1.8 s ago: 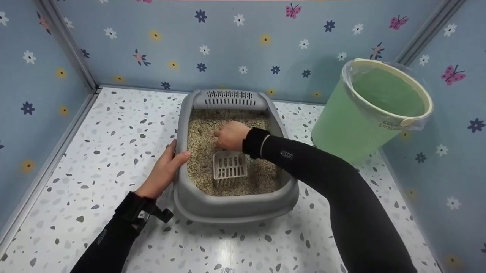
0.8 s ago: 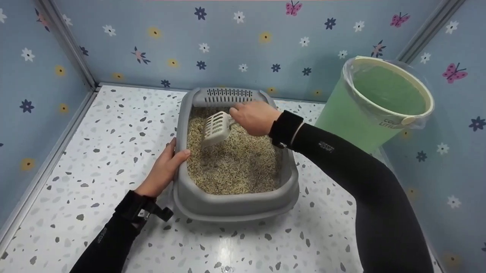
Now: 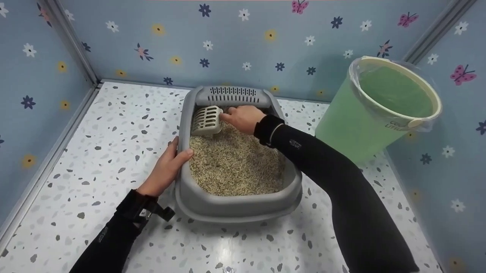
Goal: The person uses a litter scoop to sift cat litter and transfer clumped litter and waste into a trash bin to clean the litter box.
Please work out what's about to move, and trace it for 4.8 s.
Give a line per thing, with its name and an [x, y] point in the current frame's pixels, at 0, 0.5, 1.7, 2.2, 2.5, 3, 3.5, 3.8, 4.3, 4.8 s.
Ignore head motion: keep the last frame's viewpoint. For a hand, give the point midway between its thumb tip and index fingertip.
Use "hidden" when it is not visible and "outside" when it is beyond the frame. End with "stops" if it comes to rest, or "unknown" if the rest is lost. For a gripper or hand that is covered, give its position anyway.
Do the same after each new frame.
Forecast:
white slotted litter scoop: [207, 121] [220, 116] [230, 116] [248, 115] [253, 117] [258, 121] [255, 119] [252, 122] [253, 117] [263, 118]
right hand: [223, 115] [234, 116] [242, 118] [259, 118] [267, 112] [268, 115] [260, 110] [253, 110] [257, 105] [262, 100]

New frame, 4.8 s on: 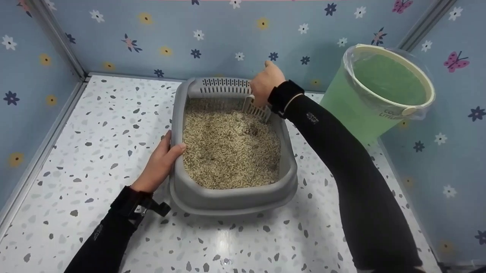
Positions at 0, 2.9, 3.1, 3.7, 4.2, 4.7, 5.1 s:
white slotted litter scoop: [257, 109] hidden [206, 141] [214, 116] [224, 109] [226, 111] [228, 105]

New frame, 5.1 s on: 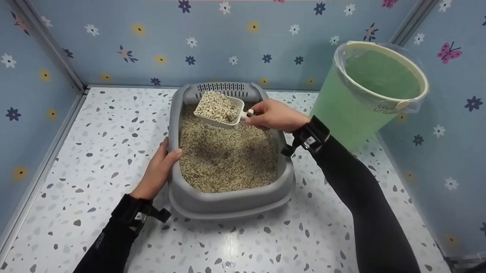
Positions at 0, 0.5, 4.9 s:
white slotted litter scoop: [222, 109] [226, 107] [250, 133]
right hand: [245, 122] [246, 122] [269, 137]

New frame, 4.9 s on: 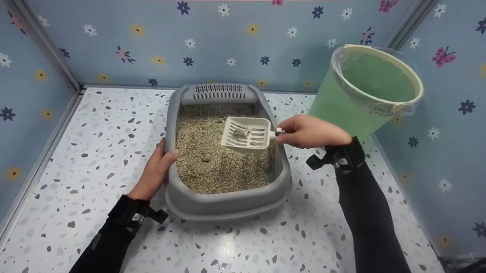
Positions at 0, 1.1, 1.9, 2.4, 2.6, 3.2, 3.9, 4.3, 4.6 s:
white slotted litter scoop: [248, 134] [241, 131] [247, 122] [262, 101] [272, 92] [315, 64] [366, 51] [368, 61] [364, 66]
small litter clumps: [242, 133] [237, 132] [245, 122] [260, 104] [271, 94] [314, 68] [359, 54] [363, 69] [355, 79]
right hand: [267, 139] [260, 139] [269, 132] [282, 116] [289, 108] [326, 88] [363, 74] [369, 83] [375, 84]

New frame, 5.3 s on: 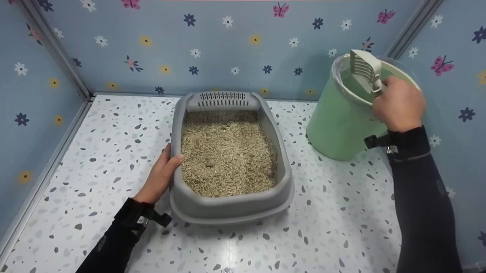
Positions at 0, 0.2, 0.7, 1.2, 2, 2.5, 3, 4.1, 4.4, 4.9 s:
white slotted litter scoop: [365, 71] [359, 63] [277, 95] [236, 125] [229, 120] [244, 120] [226, 135] [218, 147] [232, 121] [241, 119]
right hand: [378, 91] [367, 85] [296, 109] [255, 132] [238, 125] [250, 134] [244, 128] [234, 145] [239, 131] [248, 126]

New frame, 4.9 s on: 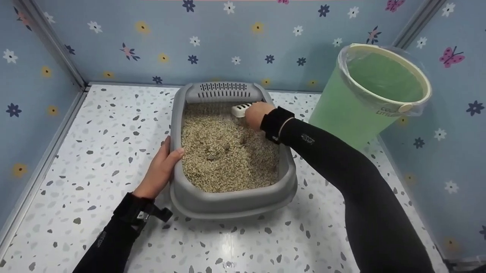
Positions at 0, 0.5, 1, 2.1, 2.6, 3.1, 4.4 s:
white slotted litter scoop: [242, 111] [241, 112] [240, 113] [241, 130] [263, 133] [263, 136] [252, 135]

